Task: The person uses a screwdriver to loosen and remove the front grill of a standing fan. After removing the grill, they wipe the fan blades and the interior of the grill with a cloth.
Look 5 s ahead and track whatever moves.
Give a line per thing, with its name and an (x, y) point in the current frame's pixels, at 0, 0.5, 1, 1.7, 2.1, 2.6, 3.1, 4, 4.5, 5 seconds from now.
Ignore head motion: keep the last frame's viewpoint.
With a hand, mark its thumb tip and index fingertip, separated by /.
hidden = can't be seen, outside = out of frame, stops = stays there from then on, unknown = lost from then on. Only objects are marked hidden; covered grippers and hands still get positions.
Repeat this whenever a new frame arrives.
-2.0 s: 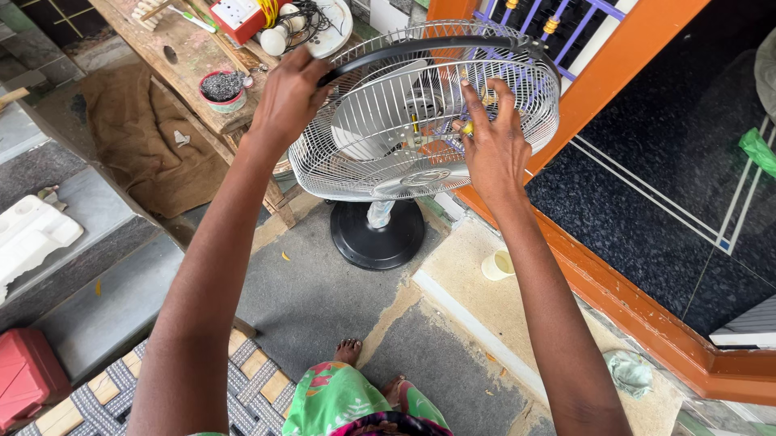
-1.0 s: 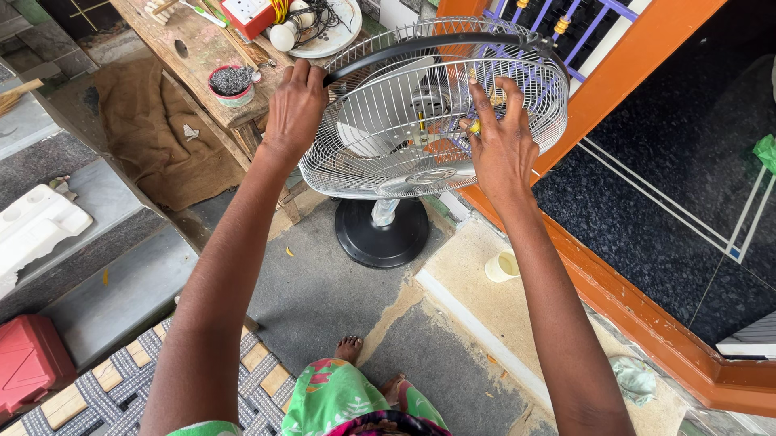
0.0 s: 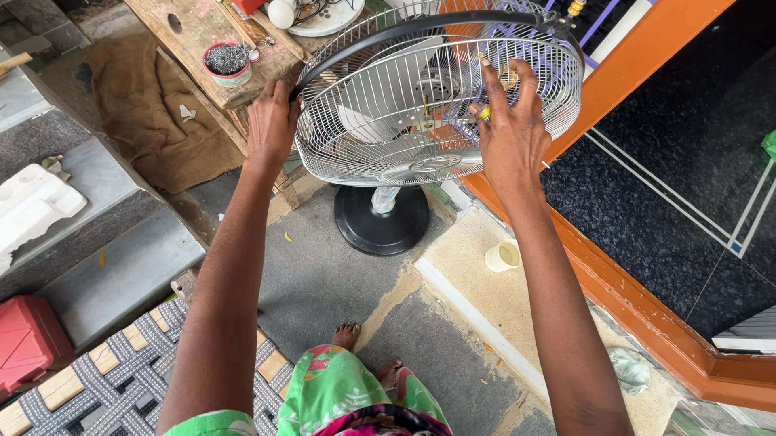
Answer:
silver wire front fan grill: (436, 115) (438, 115) (438, 115) (441, 109) (434, 113) (451, 110) (454, 112) (440, 111) (428, 154) (426, 156)
yellow-handled screwdriver: (491, 119) (491, 120) (496, 118) (497, 120) (475, 134) (357, 169) (340, 171) (340, 183) (349, 192) (342, 193)
left hand: (295, 100)/(288, 98) (292, 115)/(286, 100) (292, 115)/(283, 113) (287, 129)/(289, 113) (280, 137)/(280, 119) (271, 126)/(283, 117) (280, 143)/(280, 125) (296, 148)/(296, 134) (298, 154)/(299, 144) (297, 167)/(296, 146)
right hand: (478, 120)/(481, 65) (484, 123)/(487, 66) (484, 119)/(489, 66) (489, 123)/(490, 64) (491, 122)/(475, 70) (311, 168)/(299, 146) (323, 164)/(322, 155) (329, 171)/(321, 150) (351, 172)/(340, 170) (341, 176)/(335, 174)

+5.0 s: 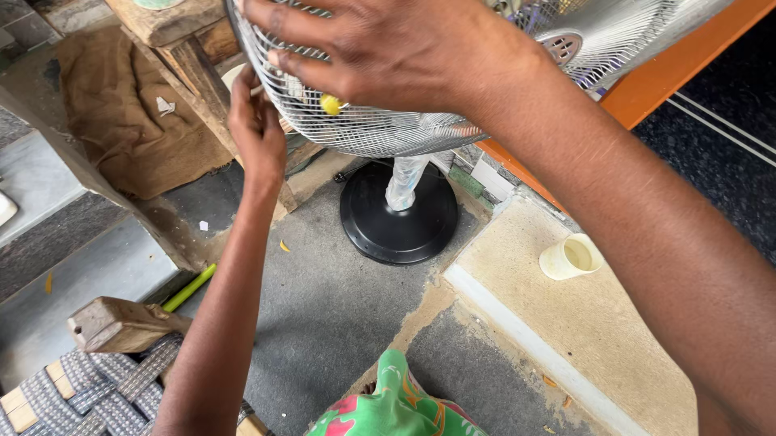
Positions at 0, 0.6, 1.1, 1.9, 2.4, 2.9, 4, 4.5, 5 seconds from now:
silver wire front fan grill: (497, 48) (507, 50) (514, 46) (529, 49) (565, 88) (533, 221) (499, 201) (498, 205) (492, 220)
yellow-handled screwdriver: (332, 104) (342, 104) (353, 112) (387, 143) (448, 129) (515, 195) (443, 193) (440, 195) (495, 189)
left hand: (267, 105)/(262, 66) (335, 138)/(324, 115) (344, 138)/(336, 124) (353, 117)/(338, 104) (342, 126)/(339, 122) (448, 194)/(436, 184) (339, 110)/(330, 105) (347, 117)/(334, 109) (378, 203)/(384, 203)
right hand: (327, 59)/(313, 56) (356, 61)/(338, 51) (367, 69)/(357, 59) (392, 95)/(360, 58) (491, 77)/(429, 75) (519, 182)/(508, 166) (440, 187)/(451, 185) (438, 189)/(449, 187) (501, 184)/(493, 180)

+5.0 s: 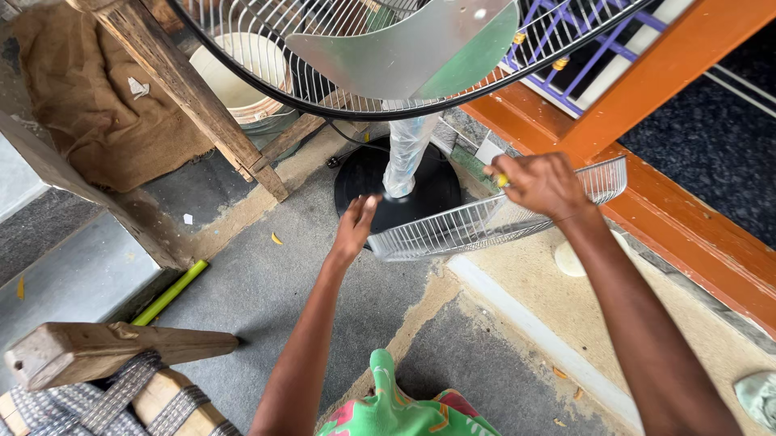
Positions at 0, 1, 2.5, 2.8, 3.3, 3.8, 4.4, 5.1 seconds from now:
silver wire front fan grill: (500, 214) (714, 110) (534, 8) (527, 24) outside outside outside outside
yellow-handled screwdriver: (502, 180) (653, 229) (535, 123) (536, 124) (537, 116) (537, 114) (529, 123) hidden
left hand: (372, 200)/(379, 198) (284, 123)/(284, 196) outside/(212, 58) outside/(208, 60) outside/(214, 23) outside/(199, 23) outside/(198, 3) outside
right hand: (509, 174)/(500, 170) (676, 196)/(666, 190) (566, 103)/(533, 99) (565, 103)/(529, 98) (571, 95)/(535, 91) (573, 88)/(534, 88) (561, 99)/(530, 103) (512, 98)/(495, 93)

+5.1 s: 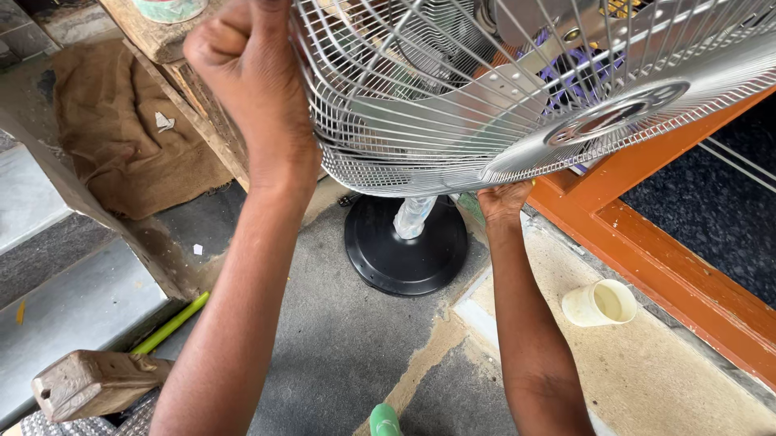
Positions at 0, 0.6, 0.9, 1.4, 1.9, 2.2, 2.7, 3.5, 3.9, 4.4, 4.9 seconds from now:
silver wire front fan grill: (558, 85) (579, 101) (557, 82) (564, 83) (567, 76) (574, 85) (598, 77) (607, 62) (601, 55) (582, 60) (581, 60)
yellow-handled screwdriver: hidden hidden hidden (522, 186) (490, 196) (427, 223) (448, 223) outside outside outside outside
left hand: outside/(258, 77) outside/(279, 62) outside/(244, 83) outside/(248, 74) outside/(273, 73) outside/(281, 56) outside/(279, 62) (221, 1)/(267, 27) (310, 139)/(330, 122) (339, 158)/(352, 138) (336, 158)/(345, 147)
right hand: (526, 162)/(510, 156) (528, 173)/(505, 158) (528, 165)/(512, 156) (531, 162)/(510, 151) (523, 186)/(497, 177) (453, 193)/(434, 193) (421, 221)/(413, 197) (349, 3)/outside outside outside (426, 8)/outside

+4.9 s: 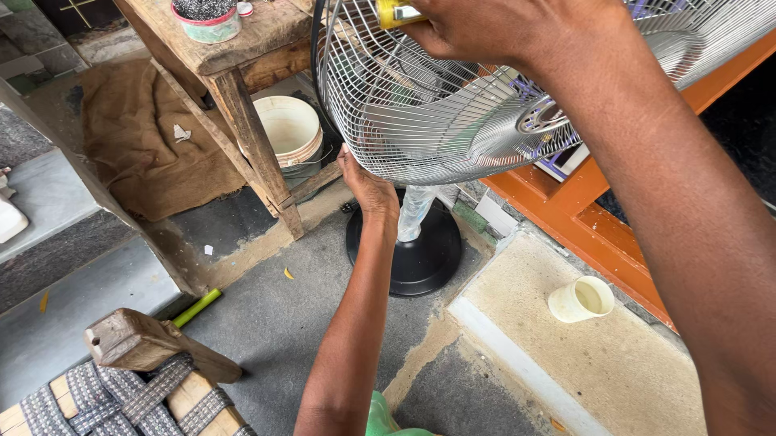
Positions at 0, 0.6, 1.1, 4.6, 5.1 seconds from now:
silver wire front fan grill: (540, 73) (550, 75) (555, 68) (530, 71) (554, 63)
yellow-handled screwdriver: (399, 12) (391, 15) (670, 1) (533, 181) (623, 140)
left hand: (346, 152)/(354, 143) (420, 131)/(323, 92) (412, 123)/(324, 93) unknown
right hand: (418, 33)/(430, 10) (400, 29)/outside outside (560, 135)/(527, 157) (649, 91)/(677, 96)

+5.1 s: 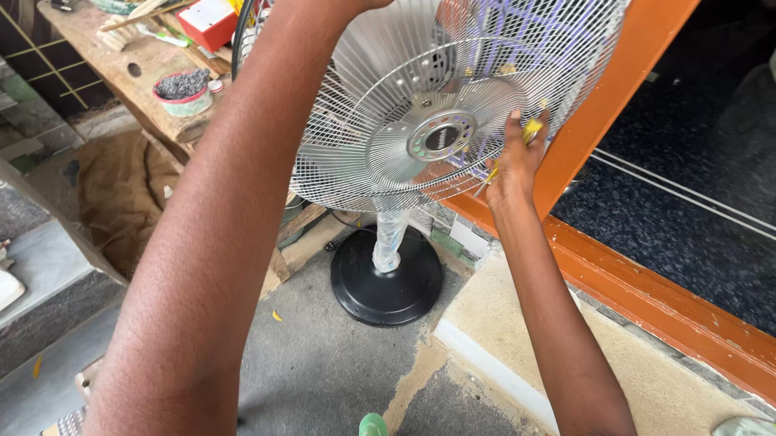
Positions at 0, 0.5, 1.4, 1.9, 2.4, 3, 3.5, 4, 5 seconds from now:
silver wire front fan grill: (446, 99) (428, 78) outside (425, 28) (437, 12) (423, 17) (439, 6) outside outside
yellow-handled screwdriver: (512, 151) (661, 7) outside outside outside outside outside outside outside
right hand: (515, 112)/(547, 113) outside outside outside outside outside outside outside outside

